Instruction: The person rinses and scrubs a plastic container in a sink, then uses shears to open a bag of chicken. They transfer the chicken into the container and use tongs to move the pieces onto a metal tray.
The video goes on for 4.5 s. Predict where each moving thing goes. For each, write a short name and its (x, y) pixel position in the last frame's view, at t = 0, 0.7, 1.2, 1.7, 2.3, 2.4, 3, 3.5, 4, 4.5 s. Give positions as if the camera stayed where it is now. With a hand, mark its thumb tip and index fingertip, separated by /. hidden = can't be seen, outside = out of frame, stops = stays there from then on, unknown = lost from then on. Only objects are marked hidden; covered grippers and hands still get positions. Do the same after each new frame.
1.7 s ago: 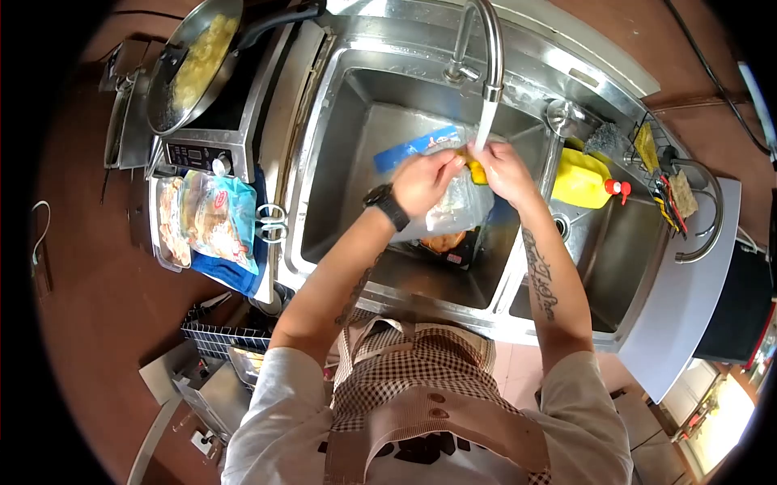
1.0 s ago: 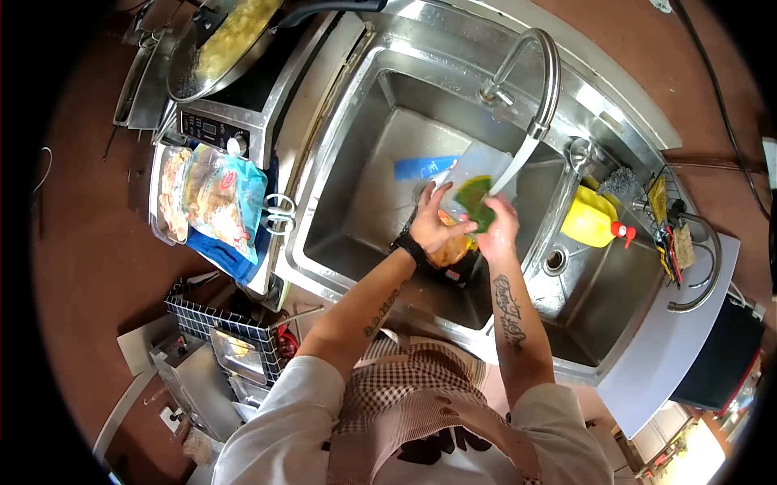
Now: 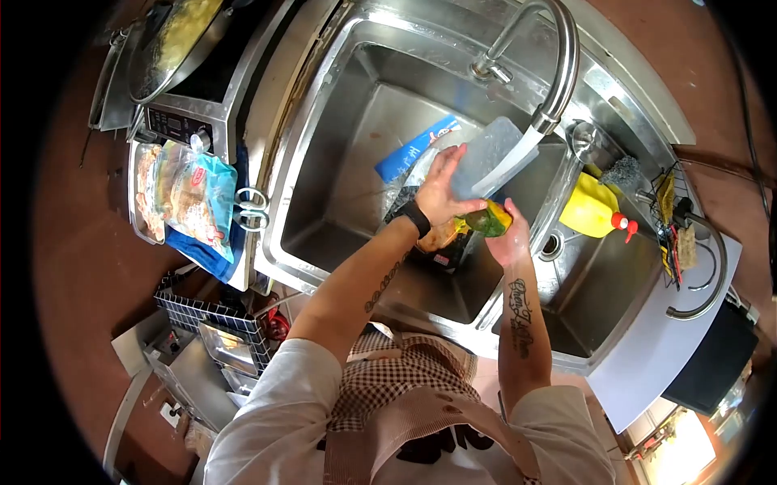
clear plastic container: (492, 160) (463, 180) (428, 189) (435, 204) (417, 193) (413, 189) (418, 191) (371, 172) (397, 234) (173, 345)
yellow and green sponge: (488, 218) (449, 179) (507, 195) (475, 164) (448, 195) (426, 205) (520, 166) (569, 126) stops
left hand: (482, 210)/(464, 146) (457, 215)/(438, 142) (399, 193)/(365, 143) (372, 202)/(354, 169) (378, 214)/(332, 156) (376, 203)/(329, 151) (411, 224)/(392, 159) (400, 283)/(435, 274) (344, 401)/(364, 404) (169, 401)/(160, 382)
right hand: (509, 201)/(488, 198) (466, 170)/(447, 157) (545, 184)/(520, 172) (464, 178)/(477, 161) (449, 195)/(447, 186) (429, 208)/(422, 201) (528, 176)/(530, 175) (536, 73)/(508, 75) (460, 180)/(437, 168) (144, 212)/(126, 195)

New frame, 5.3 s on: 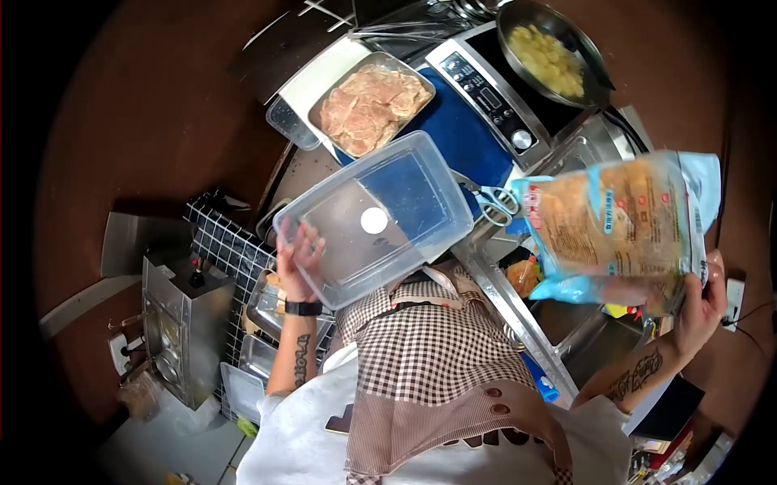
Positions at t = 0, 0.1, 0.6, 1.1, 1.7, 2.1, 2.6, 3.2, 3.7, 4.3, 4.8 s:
clear plastic container: (374, 219) (397, 206) (434, 206) stops
blue and clear chicken bag: (613, 227) (617, 264) (600, 222) (512, 131) (457, 170) (431, 189) (426, 163) (426, 184) (418, 153) (418, 153) (433, 151)
light blue kitchen shears: (486, 198) (486, 198) (486, 198) (486, 198) (520, 210) (576, 220) (612, 190) (559, 188) (494, 245) (573, 293) (568, 266)
blue plastic bag strip: hidden hidden hidden hidden hidden hidden hidden hidden (408, 53) (527, 208) (527, 208)
left hand: (288, 245)/(288, 219) (318, 227)/(315, 208) (506, 245)/(519, 130) (515, 155)/(510, 134) (456, 98)/(445, 82) (460, 97)/(435, 96) (544, 173)/(524, 162) (564, 176)/(552, 170) outside (448, 216)/(417, 191) (449, 195)/(421, 173)
right hand: (689, 269)/(691, 266) (679, 282)/(681, 279) (665, 312)/(677, 285) (574, 168)/(573, 164) (538, 222)/(536, 215) (572, 237)/(579, 219) (634, 218)/(641, 172) (583, 199)/(583, 169) (512, 265)/(519, 242) (562, 298)/(560, 302) (557, 274)/(553, 272)

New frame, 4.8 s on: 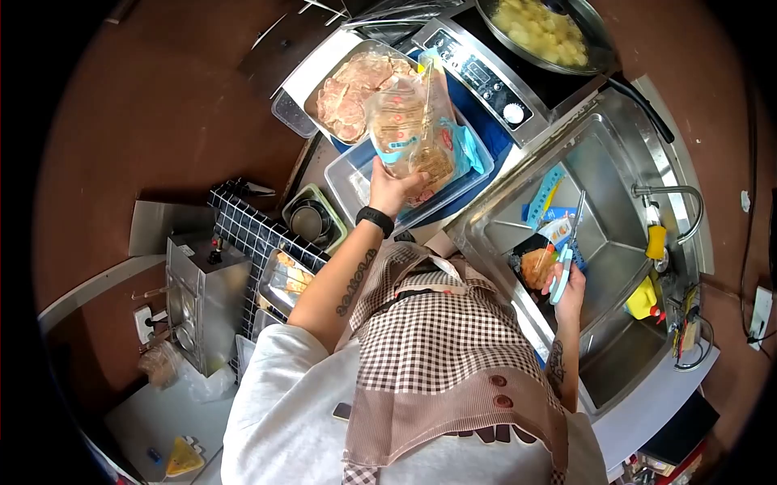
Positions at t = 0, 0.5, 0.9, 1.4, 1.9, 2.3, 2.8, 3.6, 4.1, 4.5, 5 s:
blue and clear chicken bag: (415, 131) (411, 168) (415, 178) (416, 166) (391, 143) (391, 137) (560, 204) (552, 242) stops
light blue kitchen shears: (567, 255) (572, 261) (561, 254) (566, 258) (560, 260) (570, 267) (596, 310) (568, 220) (497, 193) (285, 276) (267, 319)
orange marinated chicken pieces: hidden hidden (436, 137) (421, 131) (418, 183) (408, 170) stops
left hand: (426, 173)/(401, 152) (383, 147)/(394, 144) (418, 153)/(422, 139) (354, 188)/(362, 172) (362, 111)/(374, 97) (354, 80)/(368, 66) (530, 168)/(527, 152) (514, 257)/(514, 244) (402, 266)/(405, 256) (325, 314)/(326, 309) (317, 348)/(321, 340)
right hand: (555, 263)/(551, 260) (561, 267)/(556, 266) (549, 261)/(547, 263) (557, 264)/(551, 270) (548, 265)/(546, 270) (561, 272)/(556, 278) (589, 312)/(582, 315) (576, 224)/(584, 208) (504, 217)/(505, 196) (297, 274)/(295, 266) (267, 319)/(268, 316)

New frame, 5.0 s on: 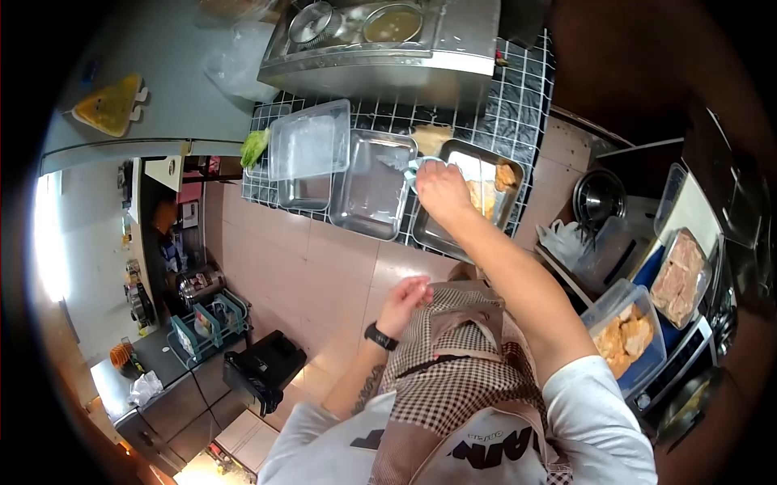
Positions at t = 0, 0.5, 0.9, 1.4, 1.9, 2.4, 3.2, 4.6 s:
light blue kitchen shears: (415, 171) (400, 167) stops
orange marinated chicken pieces: (624, 338) (624, 338) (624, 338) (615, 339) (610, 331) (609, 328) (610, 329) (604, 325)
metal tongs: (481, 194) (472, 207) (509, 229) (603, 390) (624, 391) (618, 349) (628, 405) (626, 390)
left hand: (422, 286)/(429, 279) (432, 254)/(437, 249) (484, 265)/(488, 257) (585, 342)/(604, 315) (581, 345)/(602, 317) (584, 351)/(601, 320) (584, 353)/(600, 323) (587, 349)/(596, 325)
right hand: (426, 183)/(428, 180) (467, 225)/(470, 217) (539, 271)/(546, 246) (615, 423)/(615, 416) (624, 425)/(628, 416) (624, 394)/(621, 384) (637, 434)/(640, 423) (639, 419)/(640, 409)

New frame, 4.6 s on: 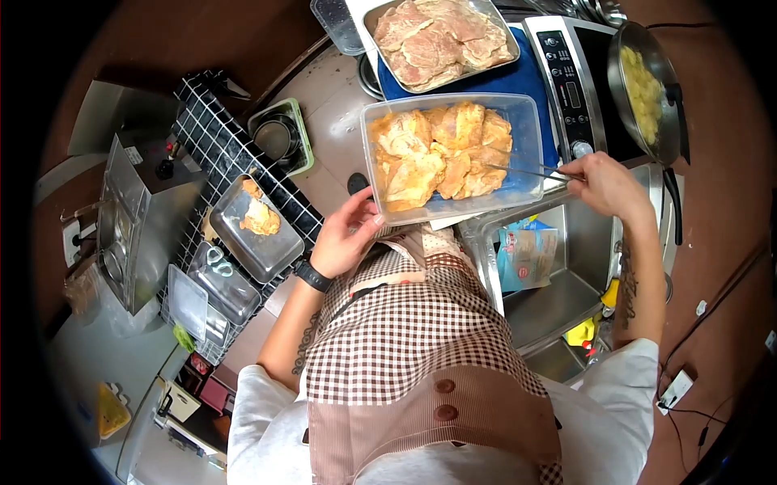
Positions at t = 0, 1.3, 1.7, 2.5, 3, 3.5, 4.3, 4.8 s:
metal tongs: (534, 172) (519, 143) (536, 153) (517, 192) (536, 191) (520, 177) (553, 191) (482, 185)
right hand: (577, 185)/(568, 173) (546, 175)/(545, 181) (557, 190)/(553, 198) (551, 213)/(547, 195) (571, 218)/(567, 208) (550, 201)/(546, 194) (586, 224)/(584, 204) (524, 200)/(522, 203)

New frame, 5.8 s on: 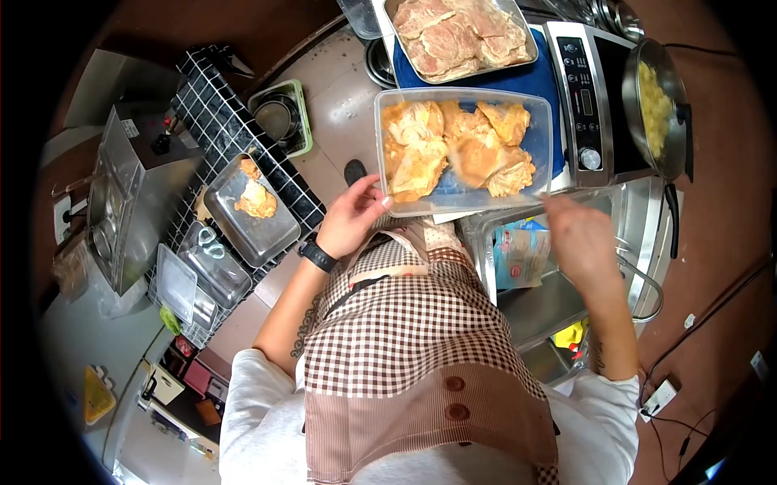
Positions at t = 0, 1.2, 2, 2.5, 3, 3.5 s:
metal tongs: (524, 186) (552, 146) (534, 173) (520, 175) (315, 187) (262, 197)
left hand: (389, 203)/(380, 177) (387, 203)/(379, 178) (388, 204)/(380, 178) (285, 210)/(278, 201) (268, 252)/(261, 262) (262, 279)/(238, 268)
right hand: (560, 222)/(551, 206) (584, 181)/(578, 166) (577, 192)/(570, 177) (558, 219)/(553, 185) (357, 221)/(359, 190) (301, 203)/(310, 177)

